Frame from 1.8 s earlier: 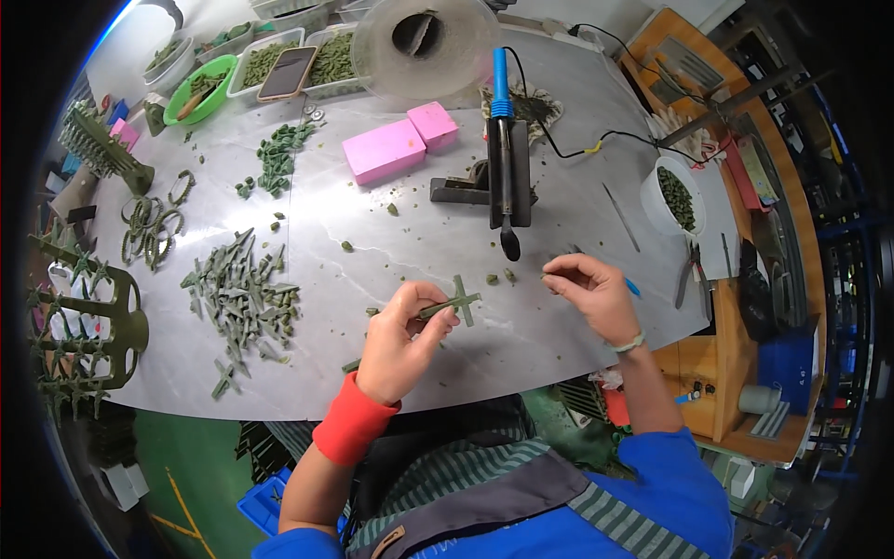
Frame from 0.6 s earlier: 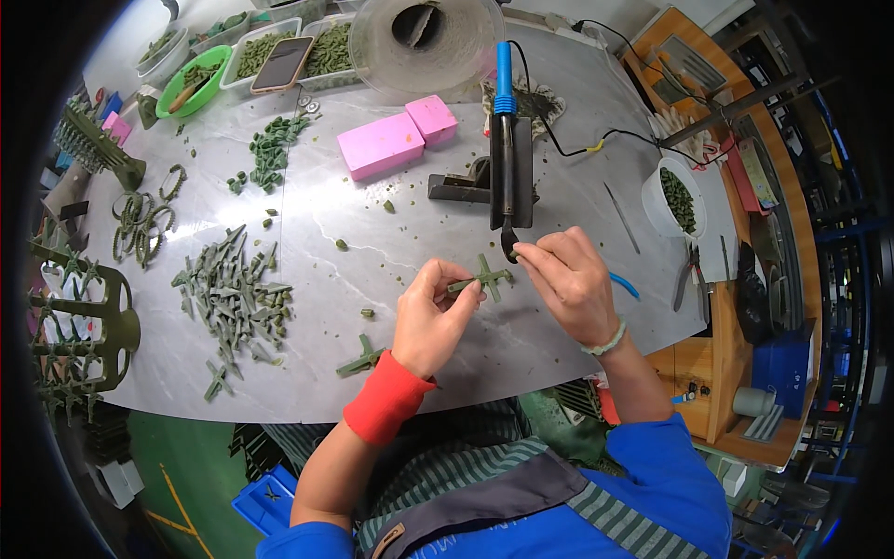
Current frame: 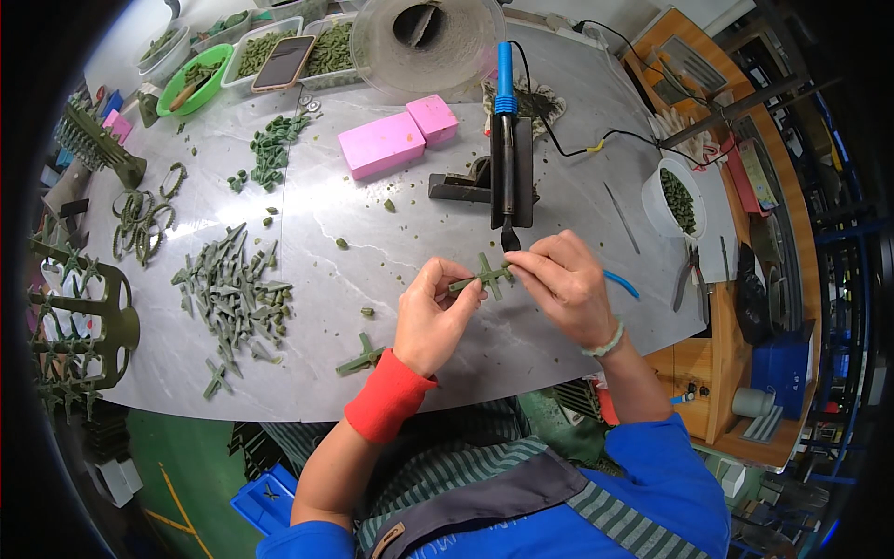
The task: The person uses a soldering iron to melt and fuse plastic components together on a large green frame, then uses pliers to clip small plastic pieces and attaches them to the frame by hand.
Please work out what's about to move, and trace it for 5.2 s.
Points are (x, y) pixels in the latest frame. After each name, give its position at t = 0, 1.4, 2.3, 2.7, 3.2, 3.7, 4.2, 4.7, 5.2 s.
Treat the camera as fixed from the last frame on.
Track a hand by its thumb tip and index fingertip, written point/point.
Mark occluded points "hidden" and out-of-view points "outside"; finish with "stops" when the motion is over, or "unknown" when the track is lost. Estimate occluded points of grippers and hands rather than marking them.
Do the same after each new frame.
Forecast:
green plastic cross piece: (483, 277) (334, 339) stops
green plastic cross piece: hidden (215, 380) (436, 299) (466, 291) (480, 282) (487, 277) (488, 276) (486, 278) (337, 282)
small green plastic bud: hidden hidden hidden (537, 257) (515, 256) (515, 256) (514, 255) (497, 272) (355, 275)
left hand: (474, 284)/(468, 281) (218, 381)/(211, 376) (430, 314)/(427, 296) (456, 304)/(451, 294) (473, 289)/(465, 286) (479, 287)/(471, 282) (480, 287)/(472, 282) (480, 289)/(474, 281) (334, 290)/(326, 279)
right hand: (523, 268)/(519, 253) (678, 202)/(678, 199) (554, 292)/(547, 283) (550, 267)/(548, 250) (532, 267)/(528, 250) (533, 266)/(528, 248) (531, 265)/(526, 248) (509, 280)/(505, 264) (670, 207)/(666, 199)

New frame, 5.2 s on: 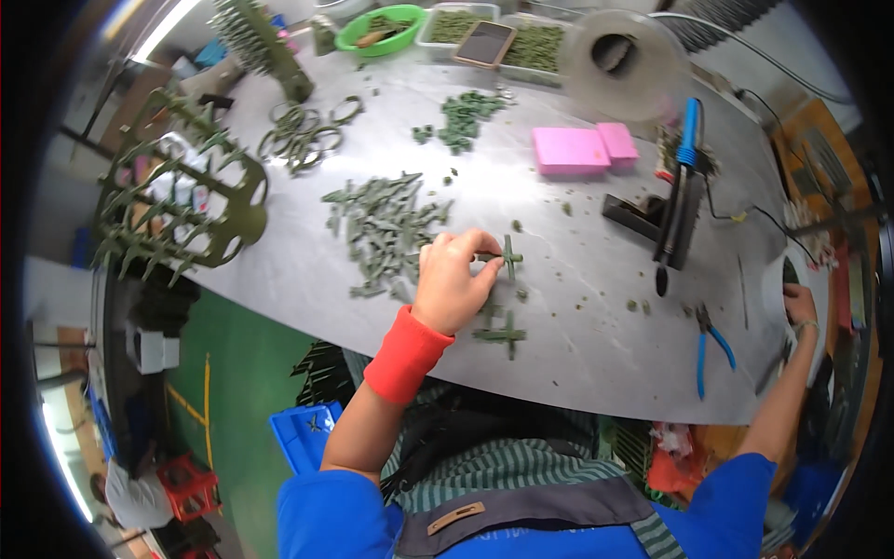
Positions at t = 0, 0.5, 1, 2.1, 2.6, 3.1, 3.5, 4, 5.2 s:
green plastic cross piece: hidden (342, 199) (335, 201) (602, 303) (622, 299) (625, 299) (627, 299) (630, 302) (504, 228)
small green plastic bud: hidden hidden hidden (662, 286) (660, 287) (661, 288) (651, 297) (645, 304) hidden
left hand: (494, 263)/(491, 251) (327, 222)/(324, 208) (329, 203)/(331, 193) (593, 308)/(588, 302) (612, 303)/(607, 300) (616, 303)/(610, 299) (618, 304)/(612, 300) (617, 304)/(612, 300) (356, 446)/(337, 445)
right hand: (780, 295)/(779, 287) (796, 280)/(796, 275) (682, 361)/(679, 353) (670, 300)/(672, 285) (670, 300)/(673, 284) (670, 301)/(673, 285) (661, 308)/(664, 292) (655, 318)/(660, 298) (512, 455)/(494, 451)

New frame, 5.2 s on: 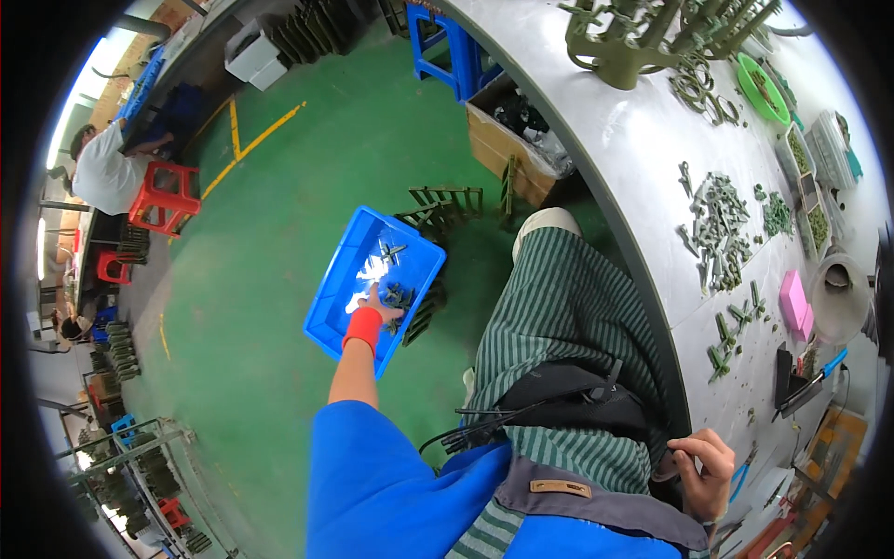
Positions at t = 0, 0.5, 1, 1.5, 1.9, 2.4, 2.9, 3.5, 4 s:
blue-handled cutting pliers: (742, 472) (742, 472) (742, 472) (742, 472) (742, 472) (742, 472) (738, 485) (735, 496) (731, 484)
bunch of green plastic crosses: (398, 296) (391, 301) (398, 257) (387, 319) (360, 304) (669, 370) (746, 424) stops
left hand: (399, 306)/(376, 287) (401, 307)/(384, 294) (404, 265)/(394, 249) (393, 320)/(382, 318) (358, 288)/(362, 290) (652, 361)/(664, 346) (715, 414)/(737, 395) (721, 408)/(740, 397) (740, 365)/(739, 361)
right hand: (680, 453)/(679, 441) (650, 432)/(645, 420) (636, 433)/(631, 421) (628, 419)/(622, 410) (644, 438)/(639, 428) (719, 478)/(743, 481) (721, 494)/(725, 488) (711, 511)/(715, 486) (708, 501)/(710, 476)

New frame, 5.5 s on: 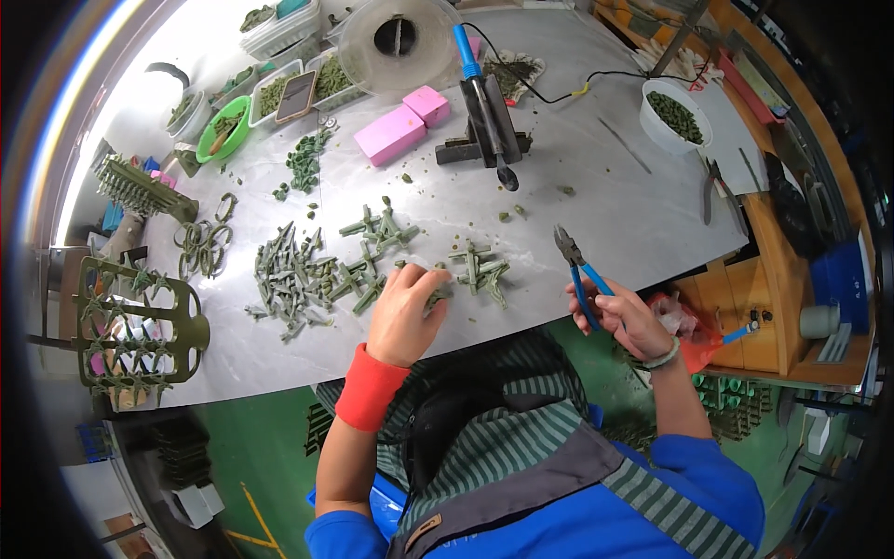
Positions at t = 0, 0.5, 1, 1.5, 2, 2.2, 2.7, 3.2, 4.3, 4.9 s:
blue-handled cutting pliers: (580, 270) (586, 270) (575, 281) (661, 340) (652, 364) (648, 362) (650, 358) (650, 325) (609, 348) (638, 309)
green plastic cross piece: hidden hidden (540, 331) (612, 318) (625, 328) (624, 330) (615, 330) hidden (430, 241) (430, 241)
green plastic cross piece: hidden hidden (475, 271) (475, 271) (475, 271) (475, 271) (475, 271) (475, 271) (584, 316) hidden
left hand: (445, 307)/(444, 277) (462, 278)/(478, 267) (501, 351)/(515, 342) (594, 331)/(592, 324) (608, 340)/(610, 331) (608, 344)/(609, 335) (594, 340)/(596, 330) (443, 276)/(434, 264) (578, 315)/(572, 311) (485, 276)/(486, 258)
right hand: (600, 300)/(571, 291) (605, 300)/(576, 291) (568, 335)/(556, 311) (647, 373)/(659, 337) (643, 400)/(670, 356) (641, 400)/(667, 353) (641, 386)/(653, 349) (641, 349)/(637, 322) (602, 389)/(627, 338) (639, 320)/(619, 310)

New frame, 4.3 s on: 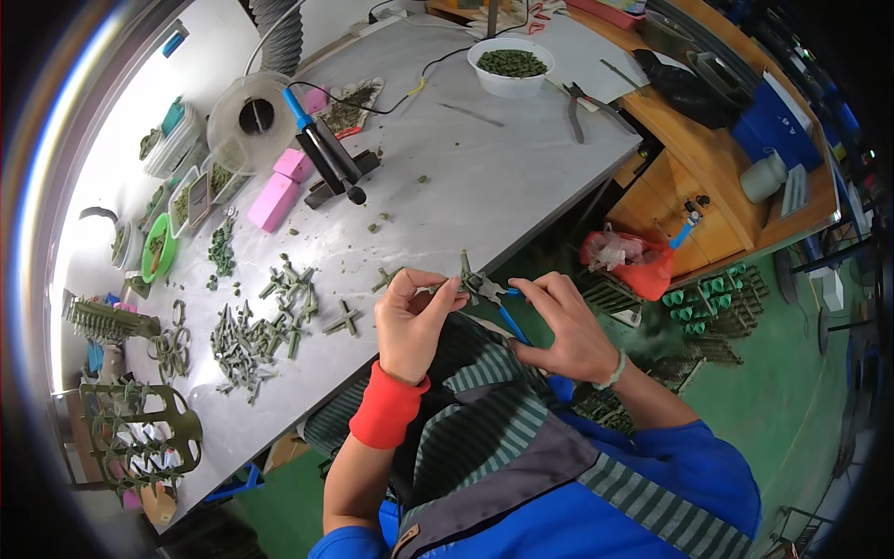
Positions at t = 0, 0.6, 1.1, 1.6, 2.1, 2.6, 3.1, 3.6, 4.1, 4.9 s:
blue-handled cutting pliers: (501, 300) (524, 252) (514, 265) (455, 299) (458, 298) (471, 240) (502, 153) stops
green plastic cross piece: (464, 281) hidden hidden (336, 319) stops
green plastic cross piece: (386, 279) (386, 279) (401, 279) (403, 277) (414, 279) (388, 281) (317, 313) (319, 280) (342, 263) (362, 239)
left hand: (450, 282)/(447, 281) (374, 285)/(367, 269) (393, 280)/(393, 271) (394, 281)/(392, 275) (406, 281)/(403, 279) (383, 284)/(375, 280) (306, 319)/(307, 314) (305, 291)/(309, 284) (327, 269)/(330, 263) (352, 246)/(352, 244)
right hand: (520, 343)/(518, 283) (529, 262)/(513, 262) (528, 259)/(500, 277) (478, 341)/(468, 291) (475, 339)/(470, 286) (478, 270)/(478, 240) (521, 89)/(521, 84) (517, 54)/(513, 50) (463, 187)/(457, 178) (380, 198)/(365, 192)

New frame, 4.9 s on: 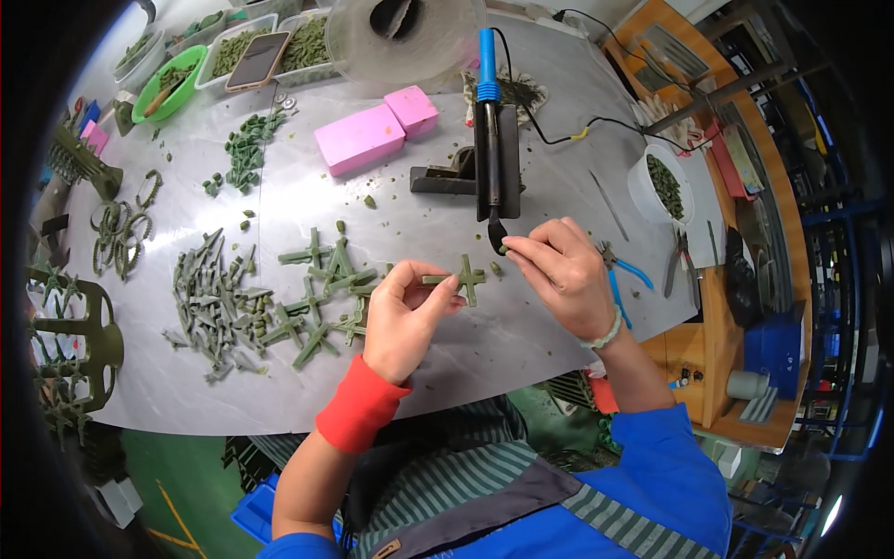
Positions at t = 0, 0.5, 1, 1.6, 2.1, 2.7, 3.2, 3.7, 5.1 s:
green plastic cross piece: (397, 366) (397, 366) (397, 366) (397, 366) (397, 366) (397, 366) (397, 366) (395, 346) (448, 306)
green plastic cross piece: (464, 279) (469, 274) hidden hidden (473, 272) (304, 251) (302, 262) stops
small green plastic bud: (503, 249) (502, 248) (502, 247) (501, 246) (485, 266) hidden hidden hidden hidden
right hand: (520, 256)/(513, 241) (520, 257)/(514, 239) (520, 255)/(512, 239) (520, 255)/(513, 239) (502, 275)/(495, 257) (504, 325)/(502, 316) (576, 281)/(578, 271) (659, 197)/(655, 192) (593, 250)/(592, 241)

